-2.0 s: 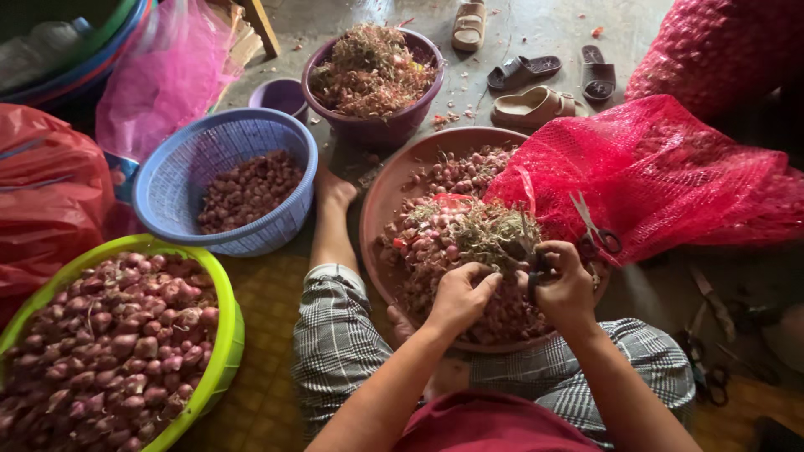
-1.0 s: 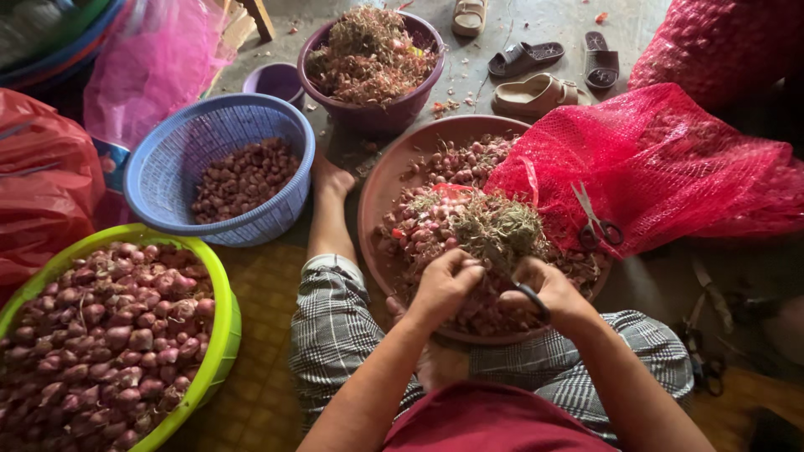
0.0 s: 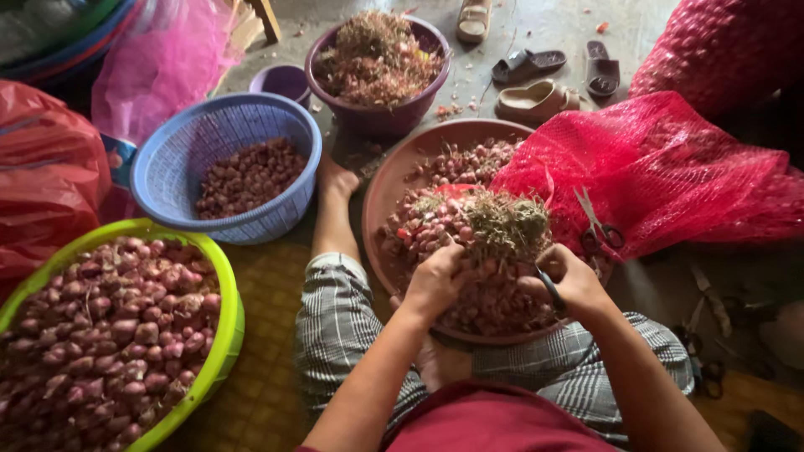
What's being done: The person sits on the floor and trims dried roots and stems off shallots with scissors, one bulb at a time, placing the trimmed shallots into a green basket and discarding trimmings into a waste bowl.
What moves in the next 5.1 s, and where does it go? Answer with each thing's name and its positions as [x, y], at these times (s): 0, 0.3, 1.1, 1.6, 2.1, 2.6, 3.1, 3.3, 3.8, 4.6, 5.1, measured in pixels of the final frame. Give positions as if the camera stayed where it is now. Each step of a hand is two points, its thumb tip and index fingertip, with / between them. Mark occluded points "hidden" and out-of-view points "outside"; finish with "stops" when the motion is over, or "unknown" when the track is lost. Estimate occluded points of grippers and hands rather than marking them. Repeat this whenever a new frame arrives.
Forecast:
black-handled scissors: [544, 279] [511, 306] [500, 314] [510, 299] [503, 305] [484, 285] [495, 304] [478, 291] [484, 293] [492, 287] [483, 279]
left hand: [470, 269]/[466, 250] [450, 257]/[448, 256] [425, 255]/[432, 252] [444, 249]/[441, 240] [449, 261]/[447, 256] [450, 273]/[443, 254] [432, 258]/[433, 250] [437, 263]/[442, 257] [358, 212]/[352, 211] [446, 246]/[441, 238] [454, 257]/[446, 247]
right hand: [523, 283]/[539, 268] [502, 323]/[511, 310] [485, 331]/[497, 310] [497, 312]/[508, 299] [494, 321]/[501, 305] [469, 294]/[482, 289] [482, 318]/[493, 309] [464, 303]/[472, 291] [470, 306]/[477, 281] [481, 302]/[490, 294] [470, 291]/[480, 281]

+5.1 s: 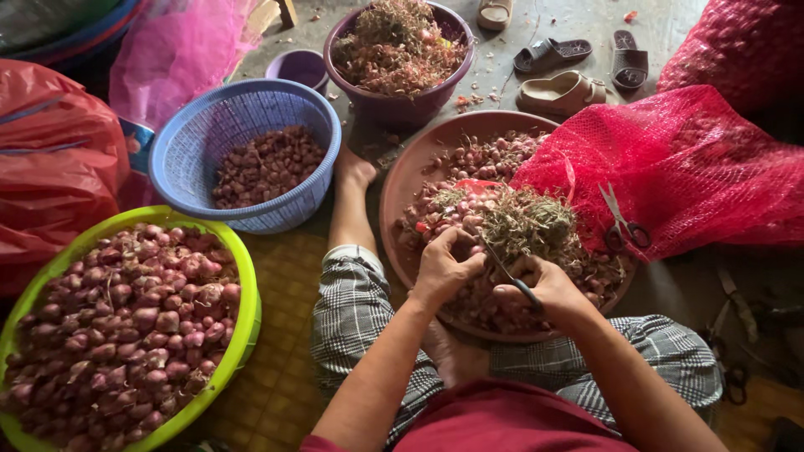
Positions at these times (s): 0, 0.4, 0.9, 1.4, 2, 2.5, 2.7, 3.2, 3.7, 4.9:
black-handled scissors: [511, 277] [515, 280] [524, 296] [505, 292] [520, 303] [511, 295] [513, 290] [539, 306] [529, 291] [560, 313]
left hand: [483, 254]/[474, 244] [468, 258]/[461, 248] [477, 257]/[470, 241] [477, 269]/[471, 266] [468, 259]/[459, 236] [481, 270]/[476, 266] [471, 268]/[468, 267] [484, 261]/[478, 251] [482, 265]/[481, 263] [498, 268]/[501, 267]
right hand: [498, 289]/[507, 279] [500, 289]/[509, 280] [510, 308]/[520, 298] [496, 305]/[508, 294] [508, 319]/[520, 306] [498, 306]/[507, 297] [500, 298]/[510, 288] [526, 318]/[527, 294] [512, 300]/[523, 289] [547, 327]/[538, 299]

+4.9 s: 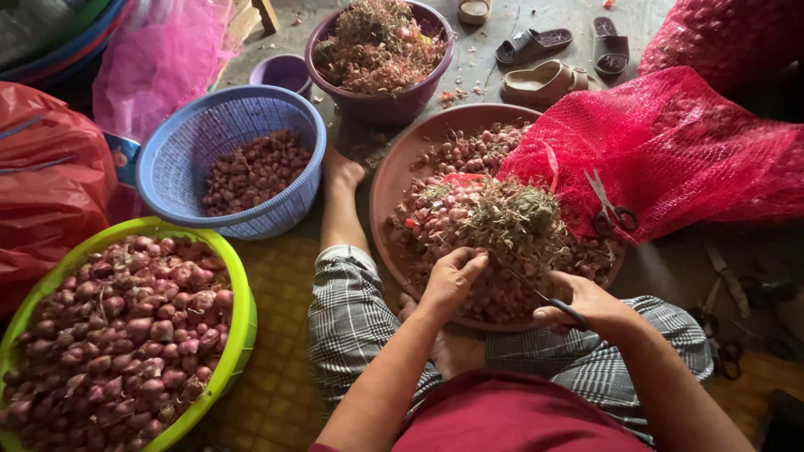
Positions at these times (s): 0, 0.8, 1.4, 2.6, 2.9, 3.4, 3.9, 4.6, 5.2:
black-handled scissors: [546, 299] [549, 302] [526, 304] [506, 296] [514, 300] [527, 299] [530, 308] [524, 303] [512, 301]
left hand: [485, 258]/[488, 257] [461, 260]/[466, 264] [473, 276]/[465, 260] [466, 280]/[465, 278] [311, 168]/[277, 150] [465, 262]/[456, 247] [464, 260]/[458, 257] [466, 272]/[457, 252] [469, 271]/[460, 258]
right hand: [533, 313]/[525, 286] [533, 315]/[525, 281] [516, 321]/[512, 284] [496, 310]/[504, 296] [497, 313]/[501, 288] [511, 312]/[515, 292] [512, 319]/[516, 304] [505, 313]/[507, 291] [499, 318]/[509, 297]

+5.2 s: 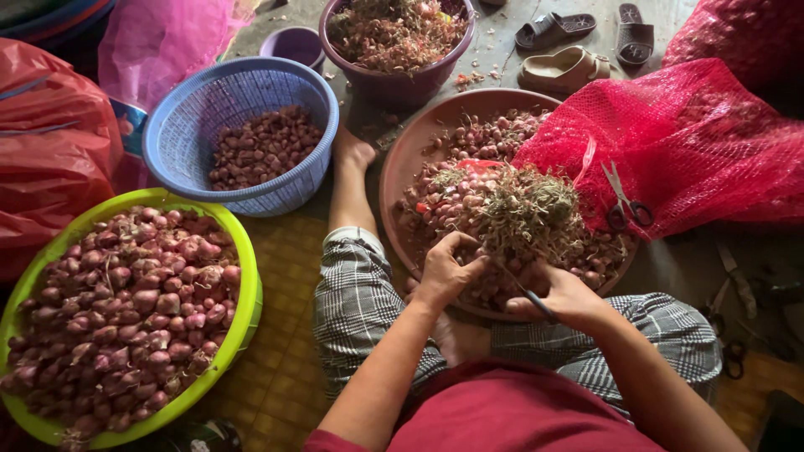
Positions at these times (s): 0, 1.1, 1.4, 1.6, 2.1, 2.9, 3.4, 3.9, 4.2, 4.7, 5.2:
black-handled scissors: [526, 291] [521, 282] [531, 293] [543, 304] [503, 287] [526, 301] [525, 296] [516, 286] [517, 283] [512, 288] [525, 294]
left hand: [485, 259]/[476, 245] [465, 250]/[469, 245] [484, 268]/[474, 251] [475, 264]/[469, 246] [472, 265]/[473, 259] [468, 252]/[462, 240] [472, 253]/[470, 252] [471, 253]/[473, 257] [466, 255]/[470, 259] [467, 260]/[471, 250] [372, 157]/[337, 146]
right hand: [513, 308]/[523, 287] [505, 292]/[512, 279] [518, 309]/[522, 287] [530, 316]/[530, 291] [488, 298]/[495, 287] [509, 311]/[516, 297] [510, 310]/[517, 298] [502, 296]/[507, 286] [502, 295]/[508, 284] [497, 304]/[505, 277] [505, 302]/[513, 278]

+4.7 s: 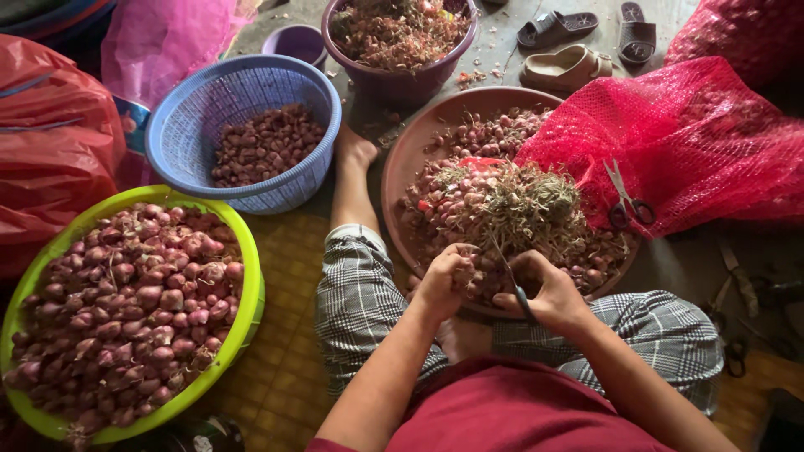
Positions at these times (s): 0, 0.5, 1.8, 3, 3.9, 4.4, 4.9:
black-handled scissors: [515, 285] [528, 291] [523, 279] [517, 292] [535, 294] [523, 291] [557, 282]
small shallot bulb: hidden hidden hidden hidden [459, 255] [483, 274] hidden
left hand: [469, 257]/[473, 247] [376, 153]/[341, 142] [488, 262]/[484, 252] [490, 279]/[480, 267] [472, 261]/[468, 245] [501, 277]/[487, 265] [497, 252]/[492, 250]
right hand: [500, 301]/[508, 274] [508, 298]/[516, 275] [508, 291]/[512, 277] [505, 304]/[511, 284] [528, 322]/[549, 286] [514, 307]/[538, 284] [540, 298]/[555, 280]

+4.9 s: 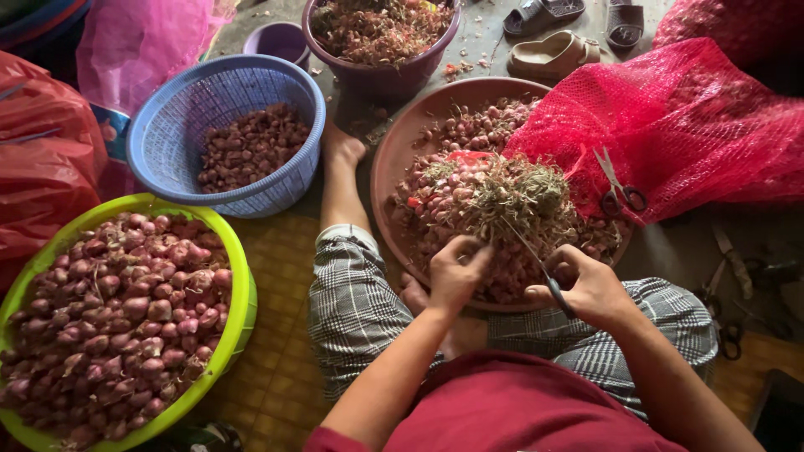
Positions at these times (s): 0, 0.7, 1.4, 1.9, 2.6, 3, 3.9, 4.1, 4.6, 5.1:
black-handled scissors: [546, 276] [524, 283] [537, 281] [552, 208] [578, 161] [571, 180] [611, 136] [539, 164] [582, 188] [509, 250]
bunch of shallots with dried stems: [509, 202] [509, 202] [509, 202] [502, 196] [510, 179] [501, 183] [533, 150] [489, 167] [485, 177] [487, 179]
left hand: [486, 247]/[481, 245] [482, 260]/[477, 251] [459, 246]/[455, 240] [451, 203]/[438, 171] [540, 254]/[552, 208] [497, 241]/[506, 223] [548, 234]/[557, 203] [505, 221]/[499, 177] [458, 200]/[461, 187] [474, 210]/[465, 208]
right hand: [530, 293]/[545, 274] [516, 301]/[517, 278] [518, 292]/[526, 270] [522, 218]/[569, 182] [570, 147]/[559, 131] [538, 180]/[577, 150] [608, 136]/[582, 142] [526, 142]/[541, 118] [560, 190]/[578, 181] [510, 262]/[511, 262]

